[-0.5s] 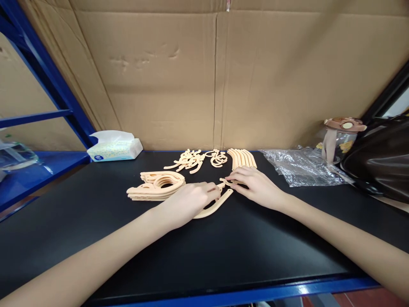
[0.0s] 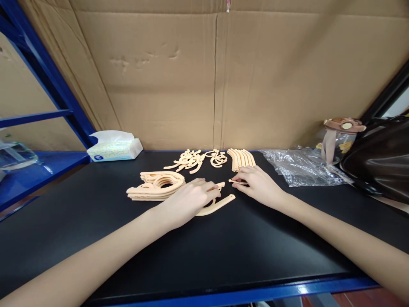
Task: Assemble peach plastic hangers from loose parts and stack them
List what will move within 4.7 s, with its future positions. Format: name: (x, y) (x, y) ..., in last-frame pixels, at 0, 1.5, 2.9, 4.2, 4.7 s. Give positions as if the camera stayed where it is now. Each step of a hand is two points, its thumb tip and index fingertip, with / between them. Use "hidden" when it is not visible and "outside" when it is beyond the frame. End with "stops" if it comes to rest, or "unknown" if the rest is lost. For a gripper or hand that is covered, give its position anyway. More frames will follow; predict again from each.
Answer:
peach folding plastic hanger: (212, 203) (216, 193) (217, 192) (219, 193) (221, 193)
peach notched hanger end piece: (236, 181) (234, 183) (235, 184) (232, 188) (233, 188)
left hand: (209, 198)/(221, 200) (222, 197)/(217, 200) (223, 195)/(222, 198) (223, 198)/(233, 189) (224, 198)/(233, 189)
right hand: (233, 183)/(234, 183) (227, 186)/(235, 194) (227, 184)/(237, 194) (228, 190)/(236, 195) (229, 190)/(239, 189)

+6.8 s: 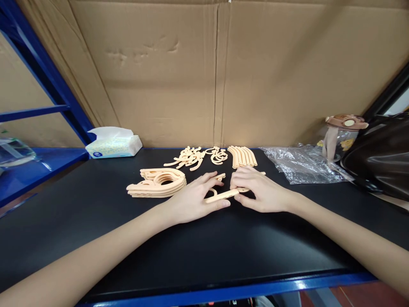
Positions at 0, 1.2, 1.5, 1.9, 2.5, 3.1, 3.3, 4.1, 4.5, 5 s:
peach folding plastic hanger: (216, 194) (219, 194) (220, 195) (220, 195) (220, 196) (219, 196) (220, 197) (218, 195) (229, 197) (230, 191)
peach notched hanger end piece: (248, 184) (240, 178) (233, 179) (230, 183) (223, 197) (226, 196) (225, 195) (223, 195) (234, 190) (226, 182)
left hand: (230, 204)/(225, 184) (232, 207)/(220, 182) (232, 210)/(221, 184) (232, 210)/(219, 183) (232, 210)/(217, 183) (230, 209)/(219, 186) (226, 197)/(223, 185) (214, 187)/(225, 178) (212, 198)/(226, 176) (222, 202)/(225, 172)
right hand: (236, 196)/(240, 197) (251, 187)/(245, 196) (242, 192)/(247, 203) (236, 210)/(222, 182) (234, 207)/(218, 190) (232, 201)/(218, 194) (233, 194)/(221, 190) (234, 186)/(228, 179) (233, 181)/(229, 181) (231, 182)/(231, 183)

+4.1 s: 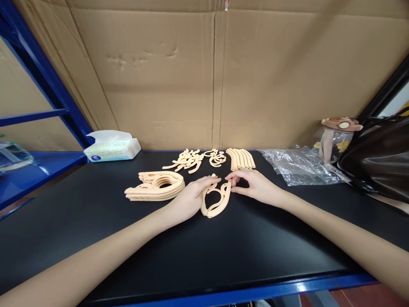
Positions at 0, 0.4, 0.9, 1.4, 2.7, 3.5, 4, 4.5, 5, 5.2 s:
peach folding plastic hanger: (216, 198) (227, 200) (228, 194) (220, 180) (161, 175) (161, 179) (161, 178) (161, 179) stops
peach notched hanger end piece: (221, 198) (232, 193) (224, 185) (217, 171) hidden hidden hidden hidden hidden hidden
left hand: (212, 190)/(223, 181) (210, 201)/(224, 179) (220, 205)/(223, 175) (214, 192)/(220, 167) (164, 184)/(172, 162) (158, 187)/(169, 167) (157, 188)/(169, 167) (158, 191)/(169, 164) (168, 184)/(169, 156) (168, 158)/(169, 149)
right hand: (232, 189)/(226, 182) (231, 184)/(227, 184) (229, 185)/(229, 186) (232, 173)/(241, 182) (227, 191)/(227, 197) (228, 193)/(227, 198) (228, 193)/(227, 198) (228, 193)/(227, 197) (249, 159)/(248, 163) (255, 159)/(250, 160)

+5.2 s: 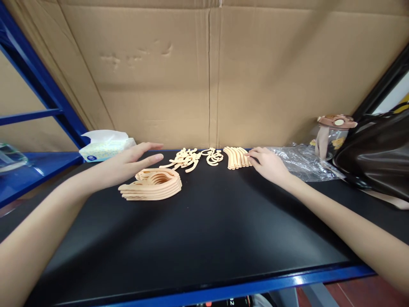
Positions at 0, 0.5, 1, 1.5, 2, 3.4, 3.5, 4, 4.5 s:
peach curved hanger arm: (247, 154) (248, 152) (241, 140) (210, 176) (210, 178) (211, 177) (211, 176) stops
peach curved hanger arm: (244, 156) (246, 154) (239, 143) (210, 181) (209, 181) (211, 181) (210, 181) (209, 180) (209, 177)
left hand: (163, 157)/(164, 148) (164, 152)/(164, 144) (169, 155)/(169, 147) (170, 152)/(171, 152) (185, 159)/(177, 156) (175, 159)/(167, 165) (175, 161)/(167, 167) (177, 166)/(175, 165) (179, 164)/(171, 165)
right hand: (251, 157)/(246, 158) (255, 161)/(256, 160) (256, 153)/(255, 152) (232, 183)/(230, 185) (230, 185)/(229, 188) (229, 186)/(228, 187) (228, 186)/(228, 186) (227, 186)/(218, 182) (225, 185)/(217, 181)

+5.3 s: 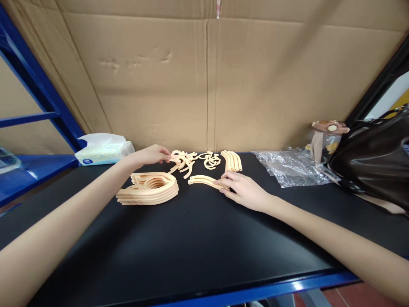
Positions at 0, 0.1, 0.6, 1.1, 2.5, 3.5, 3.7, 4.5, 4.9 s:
peach curved hanger arm: (206, 177) (206, 178) (205, 175) (214, 187) stops
peach curved hanger arm: (204, 182) (204, 182) (205, 180) (215, 192) stops
pair of peach notched hanger end pieces: (176, 158) (176, 154) (178, 135) (215, 173) (219, 204) stops
left hand: (175, 159)/(173, 161) (174, 157)/(172, 157) (175, 138)/(173, 140) (210, 174)/(208, 179) (209, 211)/(210, 212) (214, 213)/(214, 213) stops
right hand: (221, 189)/(214, 184) (221, 189)/(214, 185) (220, 187)/(213, 182) (229, 192)/(224, 186) (225, 200)/(226, 199) (212, 158)/(212, 158) (208, 157)/(209, 158) (215, 155)/(214, 157) (214, 153)/(215, 155)

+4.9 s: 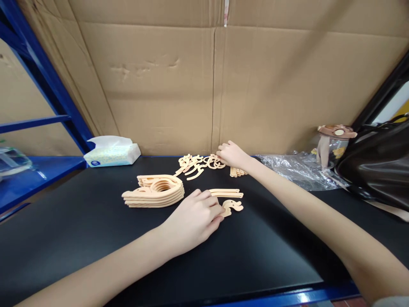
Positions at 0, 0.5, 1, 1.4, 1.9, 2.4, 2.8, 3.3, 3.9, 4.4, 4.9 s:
peach curved hanger arm: (220, 190) (220, 190) (220, 190) (220, 190) (220, 190) (219, 190) (225, 189) (203, 209) (213, 206) (217, 204) (220, 205)
peach plastic hanger hook: (220, 159) (237, 151) (240, 170) (235, 179) (235, 177) (235, 177) (243, 166) (239, 171) (235, 178) (234, 180) (232, 185)
left hand: (222, 215)/(221, 219) (222, 218)/(225, 215) (208, 197)/(201, 201) (218, 214)/(217, 216) (211, 201)/(206, 200) (208, 200)/(200, 201) (206, 190)/(201, 195) (208, 167)/(210, 175) (225, 206)/(226, 203) (226, 205)/(224, 206) (226, 209)/(222, 206)
right hand: (220, 157)/(221, 158) (234, 163)/(237, 165) (236, 176)/(236, 179) (231, 191)/(233, 190) (231, 187)/(229, 188) (230, 187)/(230, 187) (238, 175)/(237, 177) (235, 180)/(235, 176) (234, 187)/(229, 171) (235, 188)/(225, 171) (233, 192)/(223, 177)

